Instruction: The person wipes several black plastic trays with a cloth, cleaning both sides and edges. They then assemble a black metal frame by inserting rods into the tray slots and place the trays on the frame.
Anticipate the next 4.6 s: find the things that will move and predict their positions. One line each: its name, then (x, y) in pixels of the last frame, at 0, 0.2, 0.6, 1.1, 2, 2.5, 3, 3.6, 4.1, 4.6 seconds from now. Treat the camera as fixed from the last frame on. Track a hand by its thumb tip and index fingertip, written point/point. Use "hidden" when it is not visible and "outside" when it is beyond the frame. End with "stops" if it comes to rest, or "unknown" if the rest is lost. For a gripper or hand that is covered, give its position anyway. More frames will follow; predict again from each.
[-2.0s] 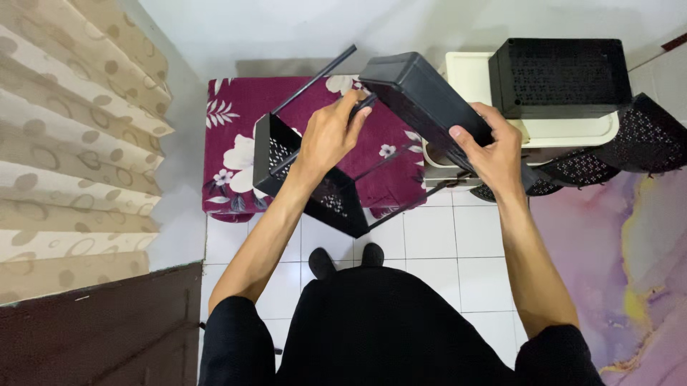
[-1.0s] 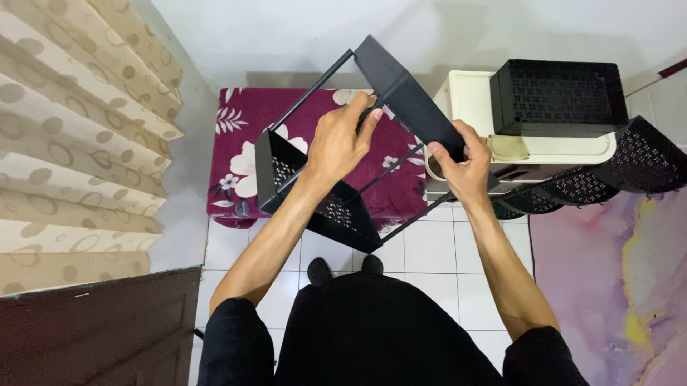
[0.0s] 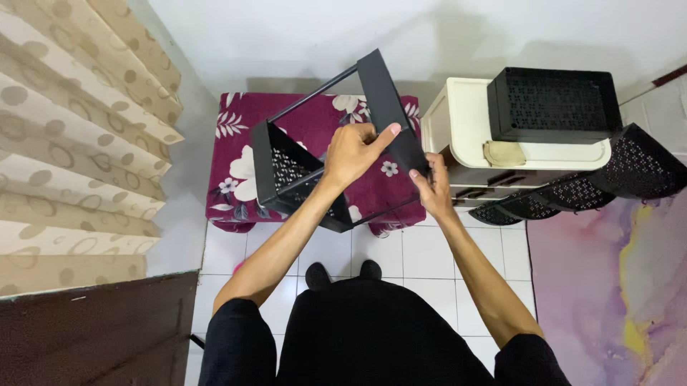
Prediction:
black perforated plastic tray: (394, 116) (391, 122) (398, 135) (390, 145) (398, 148) (408, 116) (413, 132) (412, 138) (415, 85) (406, 118)
black rack frame of tray and four rods: (317, 166) (314, 167) (305, 158) (306, 156) (314, 179) (301, 159) (301, 167) (300, 151) (313, 112) (296, 166)
left hand: (397, 127)/(371, 154) (395, 130)/(375, 149) (401, 152)/(380, 155) (396, 186)/(376, 184) (358, 124)/(358, 116) (361, 100)/(360, 90) (375, 113)/(371, 103) (383, 138)/(379, 124) (377, 165)/(373, 156) (358, 28)/(353, 26)
right hand: (413, 171)/(420, 158) (414, 173)/(415, 163) (428, 126)/(408, 125) (394, 149)/(396, 137) (411, 156)/(409, 135) (422, 127)/(428, 96) (420, 115)/(427, 90) (414, 89)/(411, 104) (417, 131)/(414, 117) (426, 188)/(422, 167)

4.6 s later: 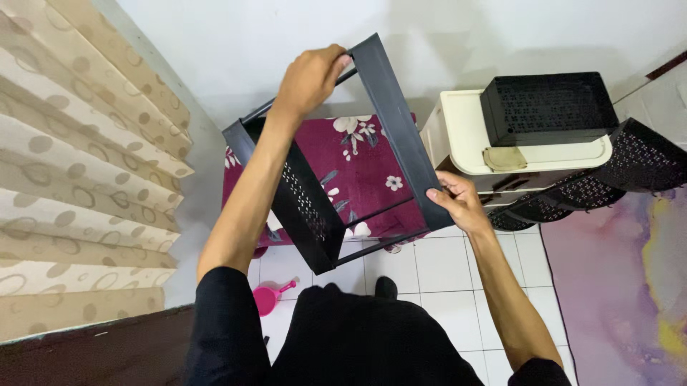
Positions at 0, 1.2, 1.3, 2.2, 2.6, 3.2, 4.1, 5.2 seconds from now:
black perforated plastic tray: (401, 131) (414, 149) (416, 163) (419, 151) (417, 154) (420, 151) (411, 162) (426, 143)
black rack frame of tray and four rods: (303, 184) (295, 163) (299, 167) (297, 182) (297, 184) (303, 181) (293, 174) (308, 210)
left hand: (349, 55)/(344, 54) (412, 139)/(401, 106) (418, 150)/(408, 118) (395, 151)/(388, 140) (394, 158)/(389, 146) (371, 158)/(360, 150) (374, 174)/(364, 164) (378, 107)/(377, 94)
right hand: (428, 194)/(422, 174) (412, 173)/(414, 162) (412, 161)/(416, 154) (426, 147)/(428, 147) (420, 155)/(422, 158) (428, 145)/(427, 156) (449, 122)/(421, 127) (439, 149)/(438, 121)

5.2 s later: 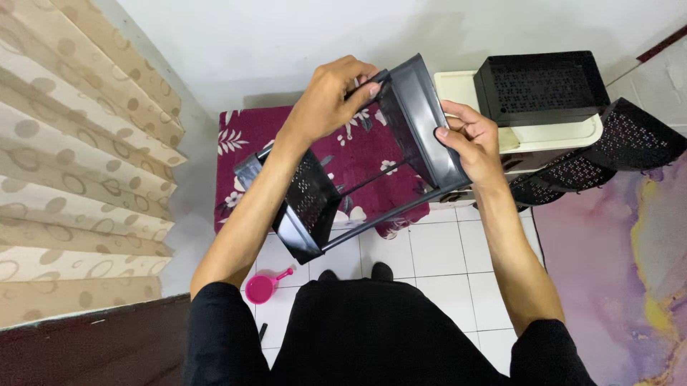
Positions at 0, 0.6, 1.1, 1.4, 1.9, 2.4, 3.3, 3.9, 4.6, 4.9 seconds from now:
black perforated plastic tray: (425, 127) (425, 139) (425, 142) (426, 146) (426, 179) (429, 155) (410, 91) (405, 124) (407, 150) (411, 142)
black rack frame of tray and four rods: (306, 195) (317, 201) (316, 200) (320, 202) (299, 211) (314, 183) (321, 145) (301, 169) (293, 171) (300, 164)
left hand: (377, 88)/(376, 75) (376, 115)/(383, 95) (378, 117)/(381, 96) (380, 122)/(369, 126) (393, 136)/(385, 135) (369, 141)/(364, 149) (340, 94)/(327, 66) (357, 79)/(355, 69) (384, 137)/(382, 119) (389, 140)/(386, 124)
right hand: (438, 132)/(436, 104) (439, 148)/(436, 118) (438, 152)/(435, 122) (432, 150)/(426, 119) (411, 124)/(406, 120) (421, 127)/(419, 121) (429, 127)/(427, 102) (439, 148)/(442, 124) (420, 119)/(417, 112) (419, 123)/(419, 118)

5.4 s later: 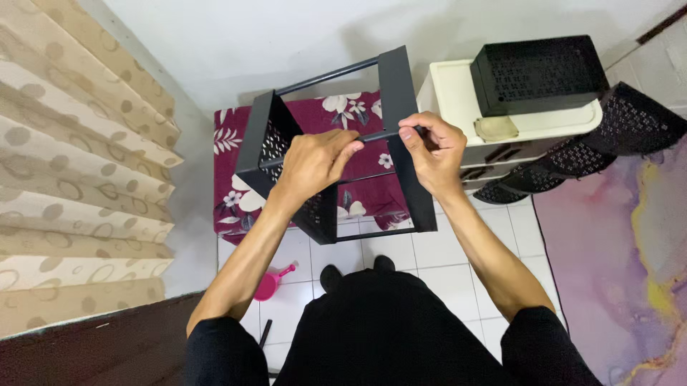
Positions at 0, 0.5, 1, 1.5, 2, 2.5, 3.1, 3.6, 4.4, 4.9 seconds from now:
black perforated plastic tray: (407, 137) (407, 147) (413, 151) (409, 165) (405, 168) (409, 168) (401, 87) (411, 126) (415, 133) (422, 143)
black rack frame of tray and four rods: (298, 163) (288, 152) (328, 181) (294, 189) (286, 194) (292, 194) (291, 131) (300, 168) (296, 152) (302, 149)
left hand: (362, 146)/(354, 140) (371, 175)/(363, 161) (354, 118)/(350, 90) (362, 140)/(356, 129) (365, 147)/(359, 134) (373, 154)/(365, 145) (302, 42)/(277, 1) (342, 89)/(335, 76) (374, 116)/(365, 100) (317, 132)/(249, 77)
right hand: (403, 129)/(405, 124) (413, 103)/(417, 88) (400, 150)/(406, 113) (410, 126)/(411, 101) (407, 131)/(408, 112) (411, 123)/(414, 103) (428, 169)/(436, 129) (429, 115)/(440, 79) (430, 90)/(426, 91) (475, 90)/(474, 91)

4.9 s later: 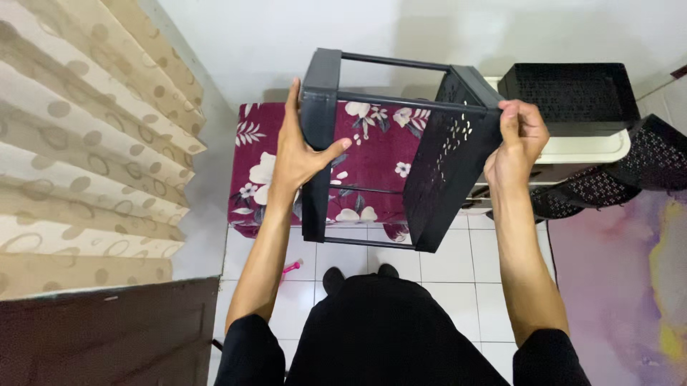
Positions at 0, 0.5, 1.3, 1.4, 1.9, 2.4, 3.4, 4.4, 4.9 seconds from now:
black perforated plastic tray: (449, 155) (450, 168) (497, 158) (489, 167) (475, 122) (477, 173) (489, 173) (481, 166) (484, 128)
black rack frame of tray and four rods: (331, 148) (345, 145) (357, 170) (359, 171) (354, 145) (353, 166) (356, 196) (357, 153) (353, 135)
left hand: (348, 133)/(291, 73) (356, 150)/(329, 93) (338, 131)/(363, 126) (346, 123)/(344, 100) (349, 126)/(320, 85) (357, 142)/(328, 97) (358, 137)/(327, 112) (365, 184)/(331, 139) (361, 151)/(343, 104)
right hand: (510, 108)/(508, 109) (409, 136)/(418, 106) (385, 162)/(395, 147) (385, 160)/(396, 148) (372, 191)/(380, 174) (393, 126)/(401, 118) (374, 164)/(394, 154) (414, 83)/(420, 79) (399, 145)/(407, 130)

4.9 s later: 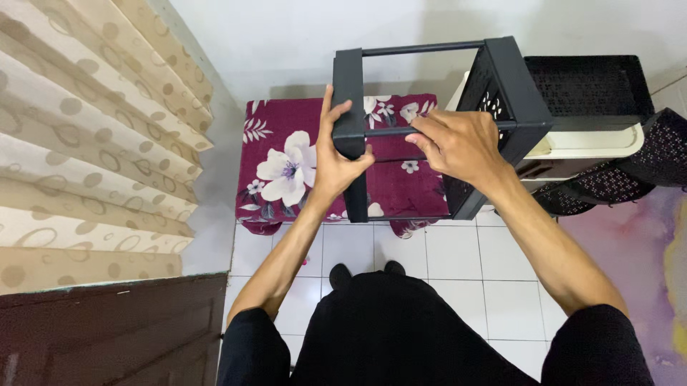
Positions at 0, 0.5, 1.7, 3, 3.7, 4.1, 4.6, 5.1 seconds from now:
black perforated plastic tray: (494, 123) (494, 126) (482, 176) (434, 81) (408, 107) (390, 110) (347, 112) (268, 112)
black rack frame of tray and four rods: (362, 134) (362, 139) (363, 163) (368, 158) (382, 183) (381, 149) (342, 142) (272, 135)
left hand: (370, 150)/(351, 104) (367, 149)/(333, 96) (369, 164)/(339, 106) (304, 142)/(293, 123) (330, 158)/(311, 122) (346, 177)/(313, 154) (301, 180)/(276, 180) (238, 174)/(237, 163)
right hand: (408, 142)/(416, 128) (406, 147)/(418, 136) (410, 126)/(417, 121) (461, 150)/(470, 131) (430, 166)/(432, 152) (423, 165)/(436, 143) (370, 165)/(375, 127) (301, 146)/(303, 117)

